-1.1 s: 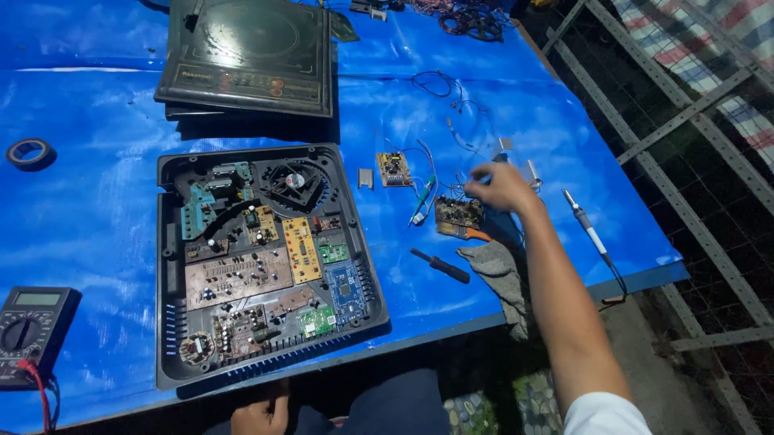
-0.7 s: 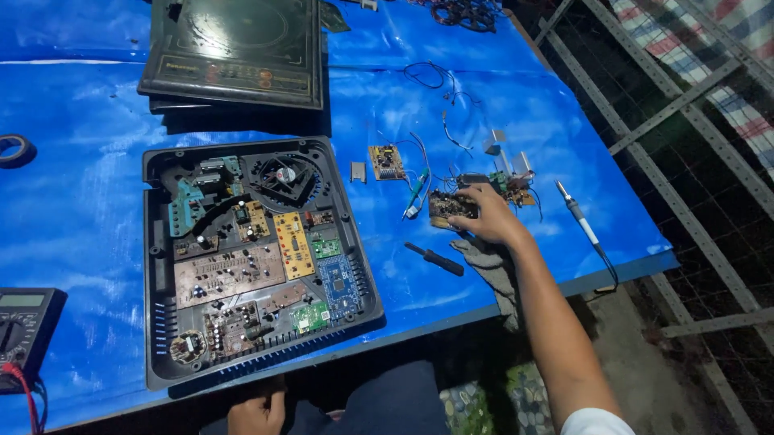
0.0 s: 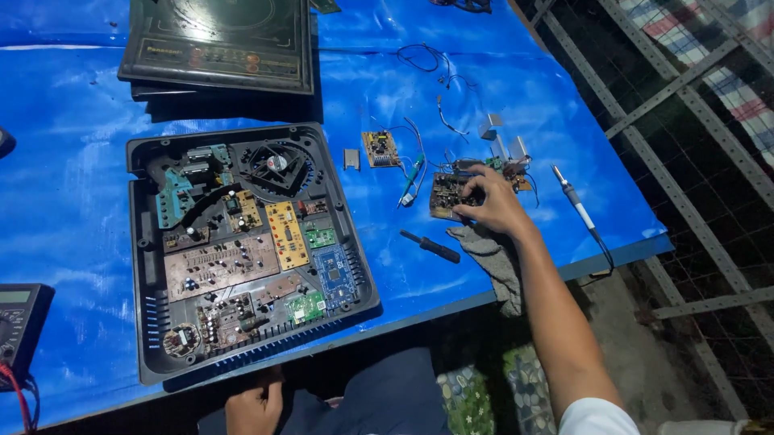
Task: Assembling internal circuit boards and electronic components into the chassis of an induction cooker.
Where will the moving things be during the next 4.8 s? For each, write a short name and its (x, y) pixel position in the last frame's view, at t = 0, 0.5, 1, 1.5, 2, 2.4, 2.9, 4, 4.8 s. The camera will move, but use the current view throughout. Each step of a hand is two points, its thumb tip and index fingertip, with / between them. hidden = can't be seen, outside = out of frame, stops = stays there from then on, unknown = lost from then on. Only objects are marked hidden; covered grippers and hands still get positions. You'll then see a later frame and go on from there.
dark brown circuit board: (452, 196) (458, 190) (457, 193) (511, 130) (547, 149) (542, 166) stops
small dark rectangular module: (469, 166) (469, 166) (469, 166) (469, 166) (469, 166) (469, 166) (468, 167) (571, 149) hidden
right hand: (456, 209)/(466, 200) (456, 212)/(475, 158) (470, 207)/(479, 177) (519, 140)/(540, 129) (553, 151)/(574, 155) (535, 175)/(557, 168) (473, 176)/(475, 159) (564, 148)/(579, 155) (526, 173)/(531, 169)

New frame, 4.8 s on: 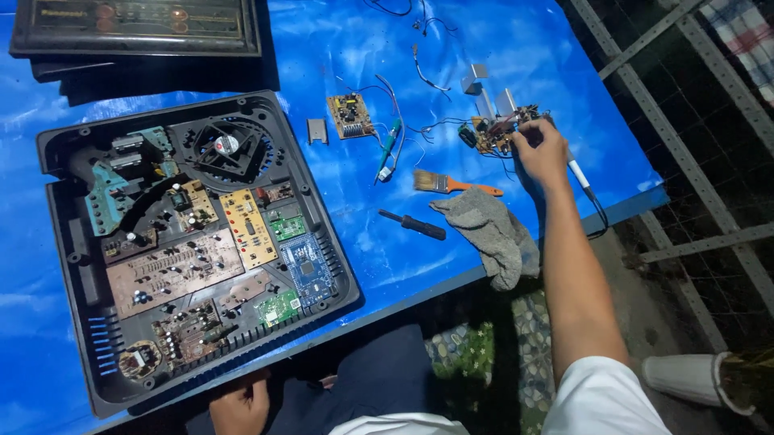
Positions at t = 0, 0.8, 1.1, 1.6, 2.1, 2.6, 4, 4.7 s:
orange circuit board with heat sinks and green underside: (496, 134) (505, 128) (526, 109) (521, 106) (535, 104) (574, 80) (517, 115) (517, 115)
left hand: (262, 375)/(256, 411) (259, 376)/(254, 413) (260, 375)/(258, 410) (263, 375)/(255, 414) (262, 376)/(257, 412) (266, 372)/(260, 410) (263, 370)/(266, 388) (267, 376)/(266, 412)
right hand: (515, 134)/(520, 128) (526, 117)/(528, 118) (559, 105)/(560, 111) (553, 105)/(556, 109) (575, 101)/(573, 103) (614, 81)/(608, 78) (501, 165)/(499, 143) (518, 136)/(514, 128)

